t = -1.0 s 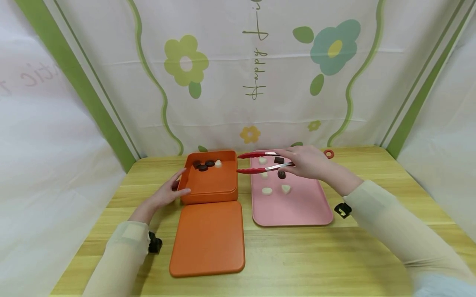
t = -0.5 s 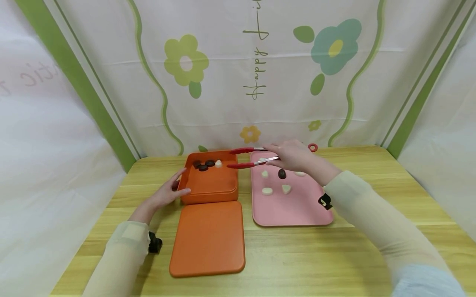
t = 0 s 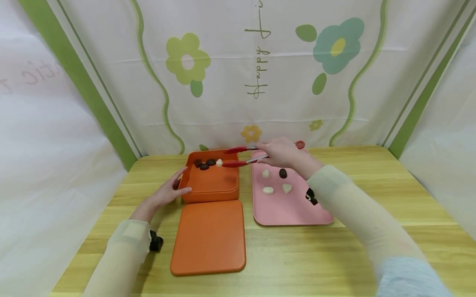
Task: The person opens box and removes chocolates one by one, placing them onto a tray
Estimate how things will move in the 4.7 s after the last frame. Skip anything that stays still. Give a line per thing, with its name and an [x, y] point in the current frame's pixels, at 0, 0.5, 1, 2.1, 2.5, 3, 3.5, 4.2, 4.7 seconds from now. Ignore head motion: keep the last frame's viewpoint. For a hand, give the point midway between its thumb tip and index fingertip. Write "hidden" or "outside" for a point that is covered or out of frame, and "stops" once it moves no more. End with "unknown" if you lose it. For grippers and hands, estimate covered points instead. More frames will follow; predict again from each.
red-tipped metal tongs: [257, 155] [249, 156] [243, 158] [240, 162] [240, 161] [244, 159] [255, 154] [278, 155] [300, 161]
white chocolate: [219, 163] [219, 163] [219, 163] [216, 168] [214, 167] [213, 164] [218, 156] [237, 156] [257, 158]
right hand: [256, 156] [246, 158] [241, 161] [239, 165] [239, 167] [240, 162] [251, 159] [276, 158] [296, 162]

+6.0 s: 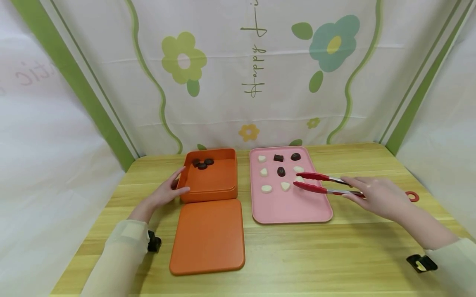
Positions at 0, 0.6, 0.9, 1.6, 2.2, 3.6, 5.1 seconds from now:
red-tipped metal tongs: [346, 187] [348, 192] [348, 190] [335, 179] [309, 171] [256, 157] [228, 162]
right hand: [344, 190] [348, 195] [348, 194] [333, 183] [305, 174] [253, 159] [225, 164]

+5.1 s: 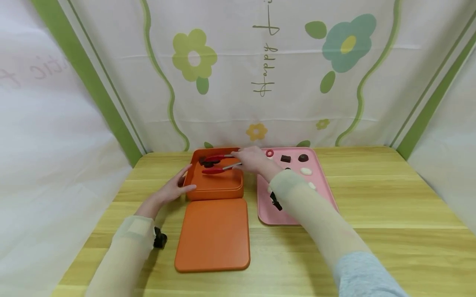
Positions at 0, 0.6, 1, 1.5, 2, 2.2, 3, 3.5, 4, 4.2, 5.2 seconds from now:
red-tipped metal tongs: [235, 161] [235, 162] [234, 163] [235, 165] [240, 159] [244, 159] [263, 159] [288, 162] [310, 173] [316, 179] [326, 205]
oval dark chocolate: [208, 165] [208, 165] [208, 165] [207, 167] [209, 161] [210, 161] [223, 161] [243, 164] [263, 173] [267, 178] [278, 204]
right hand: [232, 163] [232, 165] [232, 167] [232, 168] [236, 162] [240, 160] [261, 161] [285, 165] [308, 176] [313, 182] [322, 207]

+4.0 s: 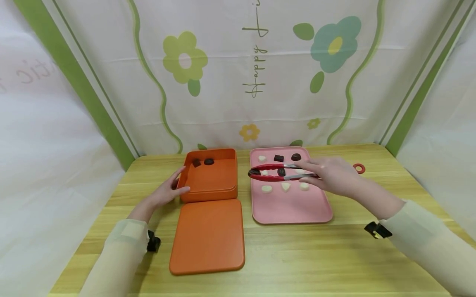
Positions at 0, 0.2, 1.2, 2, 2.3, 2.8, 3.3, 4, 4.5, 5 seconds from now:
red-tipped metal tongs: [300, 172] [307, 177] [317, 203] [315, 205] [316, 198] [305, 183] [289, 170] [268, 159] [252, 156] [244, 155]
oval dark chocolate: [254, 172] [259, 178] [270, 203] [267, 207] stops
right hand: [298, 174] [304, 180] [313, 205] [312, 206] [312, 201] [303, 187] [288, 174] [264, 160] [251, 158] [240, 157]

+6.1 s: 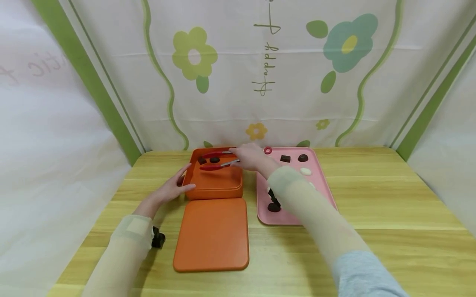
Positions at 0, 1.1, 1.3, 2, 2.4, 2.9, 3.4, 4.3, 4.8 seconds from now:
red-tipped metal tongs: [234, 158] [231, 157] [229, 157] [225, 161] [226, 162] [230, 160] [244, 156] [265, 154] [288, 157]
square dark chocolate: [202, 160] [202, 160] [202, 160] [198, 166] [197, 167] [202, 165] [209, 160] [224, 156] [243, 158]
right hand: [229, 159] [225, 159] [225, 159] [222, 163] [222, 165] [227, 162] [239, 158] [262, 157] [285, 159]

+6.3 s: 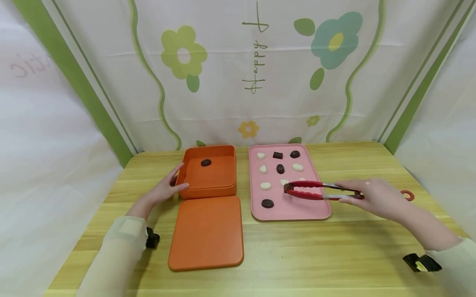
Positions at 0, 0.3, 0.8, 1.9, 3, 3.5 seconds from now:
red-tipped metal tongs: [342, 192] [345, 199] [340, 201] [320, 183] [270, 160] [257, 156]
square dark chocolate: [288, 187] [291, 195] [288, 199] stops
right hand: [340, 195] [342, 202] [337, 205] [317, 187] [267, 163] [253, 158]

